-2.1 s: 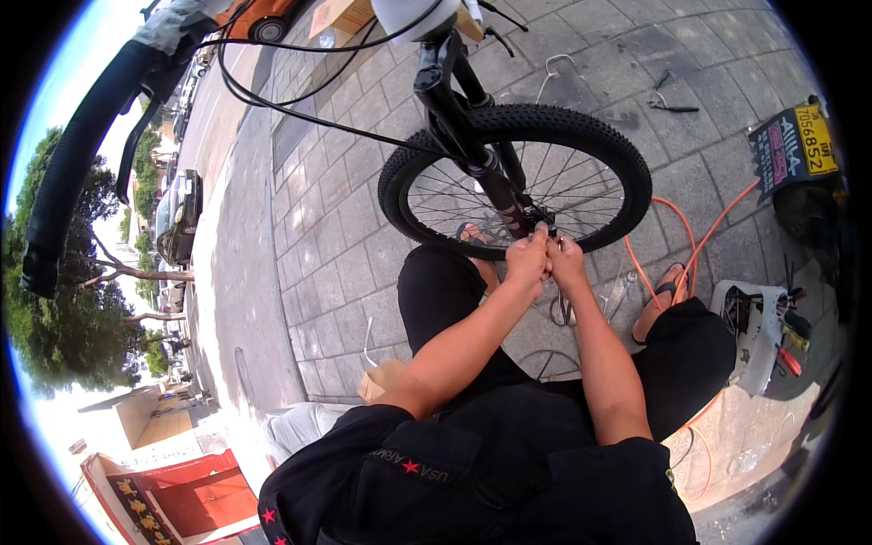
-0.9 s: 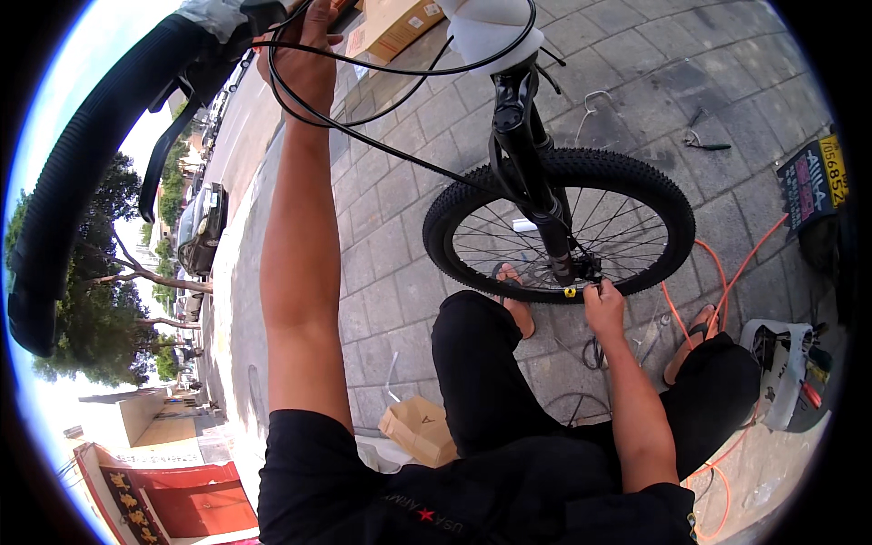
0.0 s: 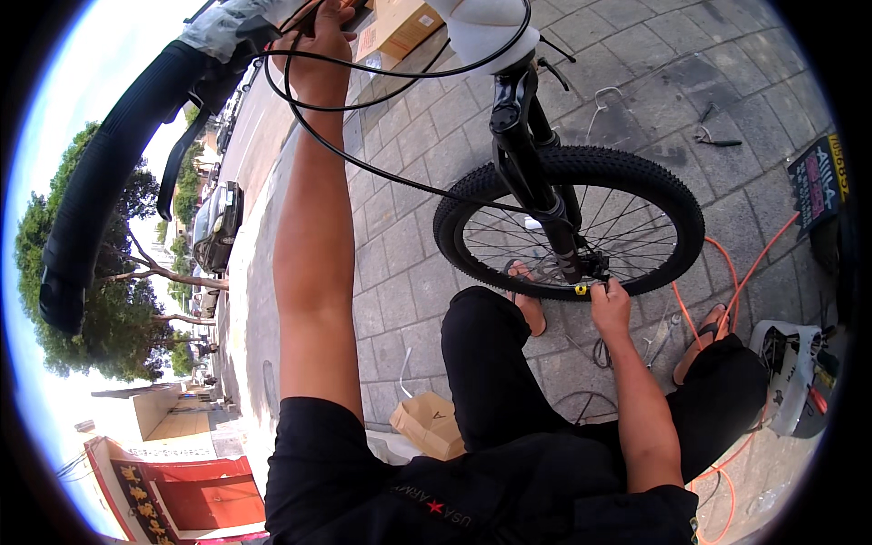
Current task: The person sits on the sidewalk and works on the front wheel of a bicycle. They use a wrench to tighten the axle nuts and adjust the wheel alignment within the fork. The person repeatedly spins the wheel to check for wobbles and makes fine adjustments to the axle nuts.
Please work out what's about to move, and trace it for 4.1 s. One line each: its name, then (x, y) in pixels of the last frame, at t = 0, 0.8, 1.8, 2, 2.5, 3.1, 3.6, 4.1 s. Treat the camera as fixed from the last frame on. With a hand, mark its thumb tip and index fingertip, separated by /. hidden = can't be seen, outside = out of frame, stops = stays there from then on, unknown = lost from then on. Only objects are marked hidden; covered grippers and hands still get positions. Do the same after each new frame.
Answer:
black mountain bicycle: (531, 163) (519, 184) stops
silver L-shaped hex wrench: (606, 285) (599, 285) (593, 284) (594, 286) (611, 279) (600, 278) (611, 319) (601, 286)
left hand: outside (545, 274)/(548, 288) (588, 261)/(588, 282) stops
right hand: (596, 284)/(601, 291) (591, 284)/(591, 290) (589, 286)/(587, 283) (591, 289)/(590, 291) (610, 283)/(607, 282) (601, 280)/(592, 276) (604, 284)/(598, 292) (607, 283)/(598, 281)

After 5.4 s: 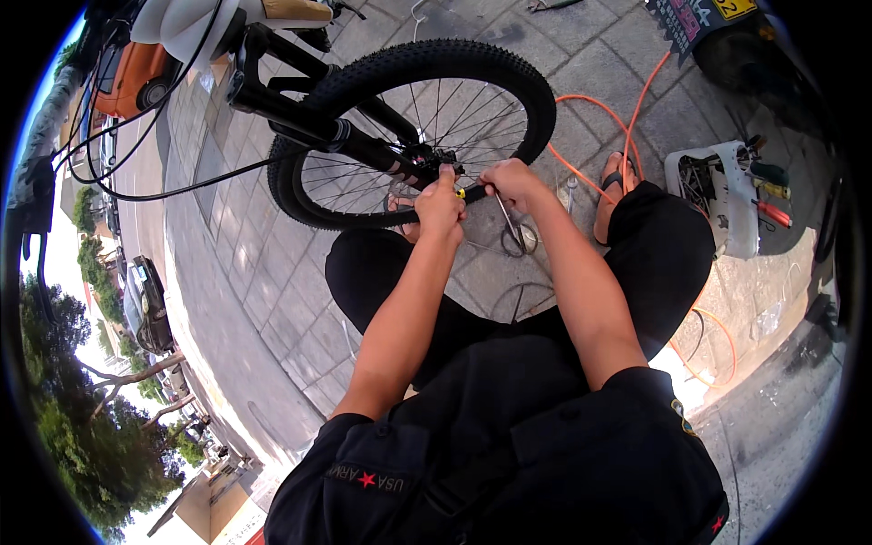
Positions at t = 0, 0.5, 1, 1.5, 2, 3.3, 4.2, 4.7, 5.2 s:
black mountain bicycle: (343, 129) (340, 132) (345, 130) (343, 130) (342, 131) (357, 125) (356, 121) (352, 124) (365, 120)
silver L-shaped hex wrench: (501, 208) (470, 179) (471, 177) (473, 180) (469, 175) (476, 173) (496, 202) (472, 175) (474, 172)
left hand: (444, 163)/(456, 182) (458, 179)/(465, 181) (464, 171)/(468, 178) (457, 171)/(467, 183) (455, 170)/(467, 180) (457, 163)/(465, 185) (451, 165)/(465, 182) (448, 167)/(460, 187) (461, 163)/(464, 184)
right hand: (479, 173)/(478, 182) (473, 179)/(465, 180) (477, 177)/(468, 179) (480, 176)/(471, 177) (473, 178)/(466, 177) (475, 184)/(478, 176) (483, 177)/(481, 184) (472, 176)/(466, 176) (475, 199)/(490, 184)

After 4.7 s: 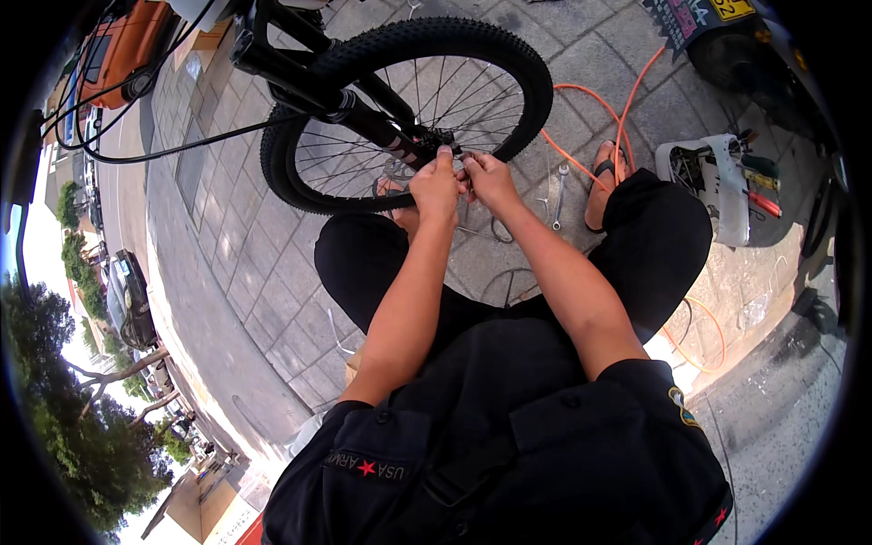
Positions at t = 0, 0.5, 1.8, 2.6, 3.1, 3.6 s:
black mountain bicycle: (347, 102) (359, 100) (342, 71) (278, 106) (313, 58) (317, 39)
silver L-shaped hex wrench: (466, 158) (469, 154) (466, 144) (498, 204) (523, 199) (553, 182)
left hand: (444, 147)/(455, 168) (456, 145)/(458, 166) (279, 182)/(280, 181) unknown
right hand: (466, 158)/(460, 158) (469, 182)/(484, 166) (480, 163)/(483, 164) (483, 220)/(513, 152) (505, 212)/(531, 145) (529, 200)/(555, 134)

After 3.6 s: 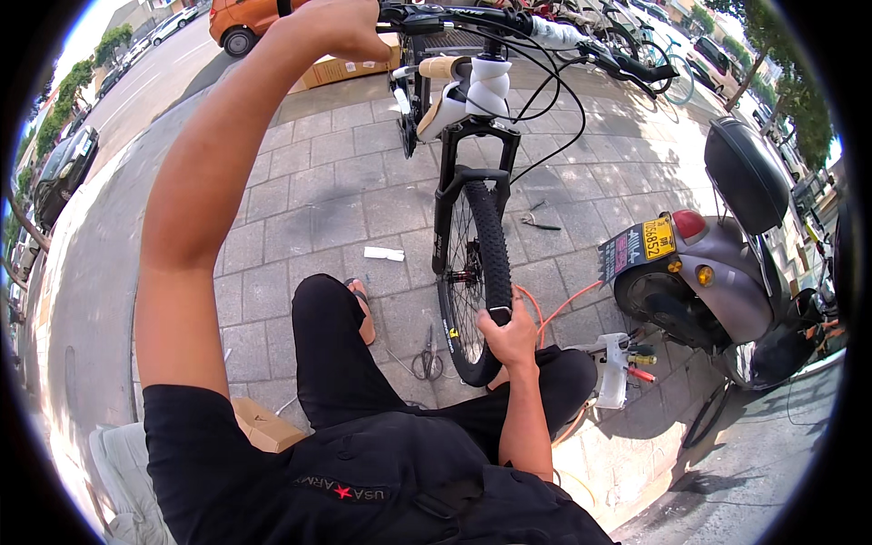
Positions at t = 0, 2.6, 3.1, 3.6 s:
black mountain bicycle: (474, 170) (464, 210) stops
silver L-shaped hex wrench: (499, 311) (472, 353) stops
right hand: (482, 314)/(510, 286) (444, 342)/(475, 314) stops

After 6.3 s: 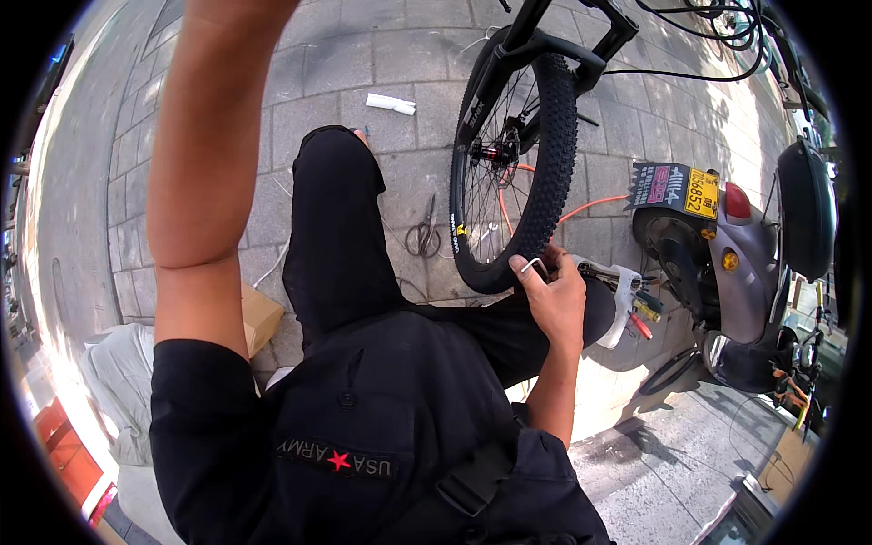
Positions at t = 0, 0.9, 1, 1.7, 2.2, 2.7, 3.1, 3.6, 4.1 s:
black mountain bicycle: (538, 89) (546, 84) (546, 84) (559, 92) (558, 88) (558, 92) (549, 85) (549, 81) (558, 87)
silver L-shaped hex wrench: (533, 264) (431, 176) (417, 122) (425, 116) (442, 122) (464, 125) stops
right hand: (527, 264)/(554, 257) (463, 219)/(475, 186) (508, 214)/(543, 181) (502, 219)/(566, 194) (500, 226)/(557, 200) (517, 232)/(569, 205) (535, 224)/(585, 197) (538, 222)/(591, 194) (531, 227)/(582, 199)

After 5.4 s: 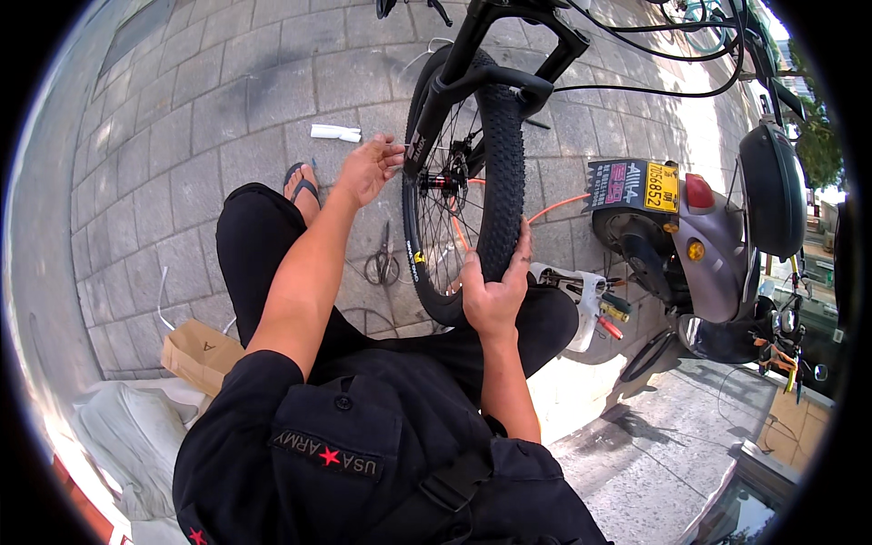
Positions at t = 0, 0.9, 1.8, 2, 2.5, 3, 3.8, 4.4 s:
black mountain bicycle: (488, 106) (494, 108) (548, 96) (543, 93) (540, 87) (548, 88) (492, 102) (469, 104)
silver L-shaped hex wrench: (401, 147) (379, 123) (496, 244) (498, 245) (498, 245) (494, 248) (471, 257) (439, 275)
left hand: (379, 133)/(394, 141) (343, 124)/(354, 134) unknown
right hand: (476, 256)/(525, 221) (470, 253)/(522, 217) (482, 258)/(509, 233) (471, 253)/(509, 230) (472, 252)/(507, 228) (471, 253)/(511, 230) (461, 283)/(469, 255) (423, 303)/(444, 280)

